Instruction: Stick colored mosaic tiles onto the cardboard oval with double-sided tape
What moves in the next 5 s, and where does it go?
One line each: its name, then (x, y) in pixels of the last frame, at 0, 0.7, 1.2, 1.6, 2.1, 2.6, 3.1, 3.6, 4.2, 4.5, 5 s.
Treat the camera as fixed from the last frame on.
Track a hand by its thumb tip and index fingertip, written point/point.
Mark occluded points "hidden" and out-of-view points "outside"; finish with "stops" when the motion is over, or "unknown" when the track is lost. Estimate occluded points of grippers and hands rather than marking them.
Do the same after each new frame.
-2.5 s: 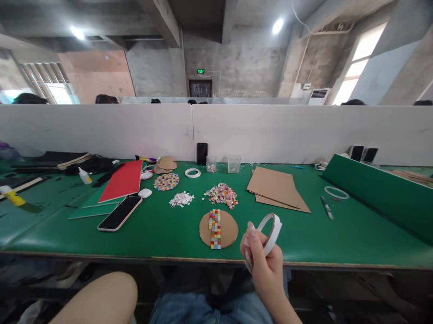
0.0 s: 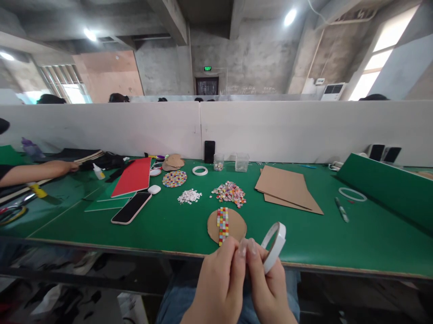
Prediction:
white double-sided tape roll: (273, 248) (270, 245) (270, 246) (268, 244) (266, 242) (263, 237) (262, 239) (259, 239) (259, 238) (258, 240) (253, 237)
left hand: (239, 249)/(244, 269) (233, 249)/(241, 266) (238, 242)/(242, 264) (240, 244)/(242, 264) (241, 235)/(239, 259) (241, 236)/(243, 252) (240, 235)/(235, 253) (236, 231)/(240, 248) (233, 236)/(238, 251) (230, 238)/(238, 246) (227, 235)/(228, 253)
right hand: (246, 246)/(238, 266) (242, 250)/(228, 263) (248, 250)/(236, 253) (244, 246)/(232, 250) (240, 245)/(233, 264) (240, 235)/(235, 253) (236, 241)/(231, 257) (236, 239)/(229, 256) (235, 235)/(232, 251) (233, 236)/(228, 250) (230, 239)/(224, 251)

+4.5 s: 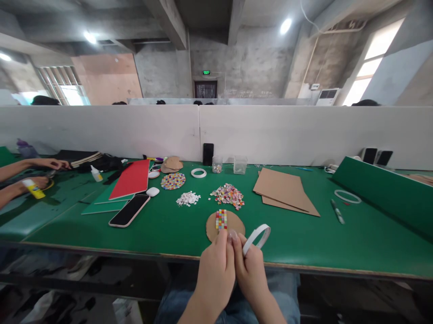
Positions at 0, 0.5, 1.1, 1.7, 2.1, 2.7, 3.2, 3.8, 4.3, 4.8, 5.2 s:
white double-sided tape roll: (256, 241) (251, 238) (253, 240) (249, 239) (248, 240) (252, 244) (253, 242) (251, 241) stops
left hand: (228, 240)/(236, 247) (226, 236)/(227, 254) (229, 239)/(236, 242) (225, 237)/(230, 252) (226, 237)/(229, 251) (225, 240)/(233, 244) (232, 241)/(239, 245) (231, 234)/(236, 245) (226, 237)/(233, 247) (227, 237)/(231, 249) (228, 235)/(233, 244)
right hand: (232, 237)/(227, 251) (229, 240)/(223, 253) (231, 238)/(221, 245) (228, 239)/(220, 251) (229, 238)/(219, 248) (234, 240)/(228, 257) (233, 239)/(225, 250) (235, 238)/(226, 248) (229, 240)/(223, 247) (232, 237)/(222, 244) (231, 235)/(224, 237)

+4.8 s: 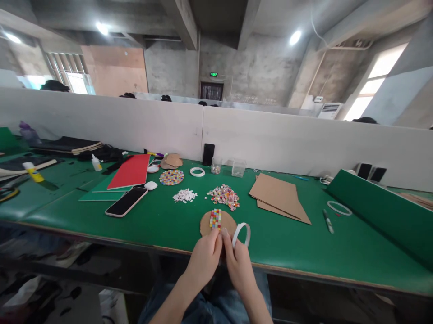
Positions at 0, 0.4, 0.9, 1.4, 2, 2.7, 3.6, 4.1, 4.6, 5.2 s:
white double-sided tape roll: (242, 238) (241, 238) (236, 233) (235, 234) (236, 234) (239, 237) (239, 235) (238, 235) (235, 216) (232, 191)
left hand: (220, 235)/(223, 246) (221, 233)/(226, 242) (220, 228)/(224, 234) (218, 230)/(222, 236) (221, 229)/(221, 238) unknown
right hand: (225, 235)/(215, 241) (224, 233)/(217, 235) (223, 231)/(217, 231) (222, 232)/(216, 233) (221, 232)/(216, 237) (225, 230)/(216, 231) (223, 229)/(216, 231) (223, 229)/(217, 229) (219, 211)/(213, 214) (220, 189)/(217, 194)

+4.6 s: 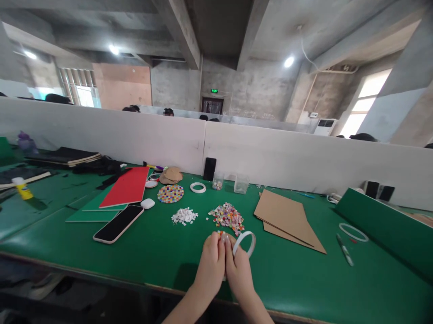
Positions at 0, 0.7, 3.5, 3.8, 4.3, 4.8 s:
white double-sided tape roll: (244, 247) (238, 213) (234, 217) stops
left hand: (223, 240)/(225, 241) (220, 210)/(222, 214) (221, 216)/(222, 220) (220, 218)/(221, 223) (219, 211)/(221, 220) (220, 214)/(221, 222)
right hand: (226, 241)/(218, 241) (225, 211)/(220, 216) (224, 218)/(217, 220) (223, 216)/(216, 219) (223, 213)/(216, 219) (223, 215)/(218, 222)

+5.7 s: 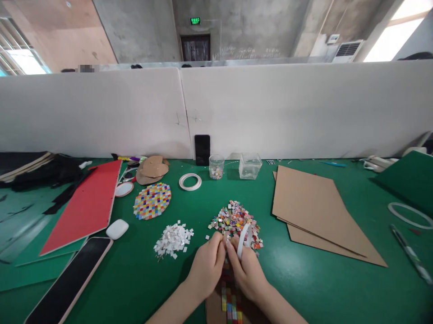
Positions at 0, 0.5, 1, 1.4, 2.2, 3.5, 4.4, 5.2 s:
left hand: (223, 241)/(224, 253) (226, 241)/(225, 254) (228, 239)/(227, 250) (226, 240)/(226, 250) (226, 239)/(223, 251) (176, 228)/(165, 243) (175, 226)/(175, 231) (176, 227)/(174, 229)
right hand: (228, 245)/(223, 254) (230, 245)/(226, 253) (229, 244)/(225, 256) (229, 245)/(225, 254) (228, 247)/(227, 259) stops

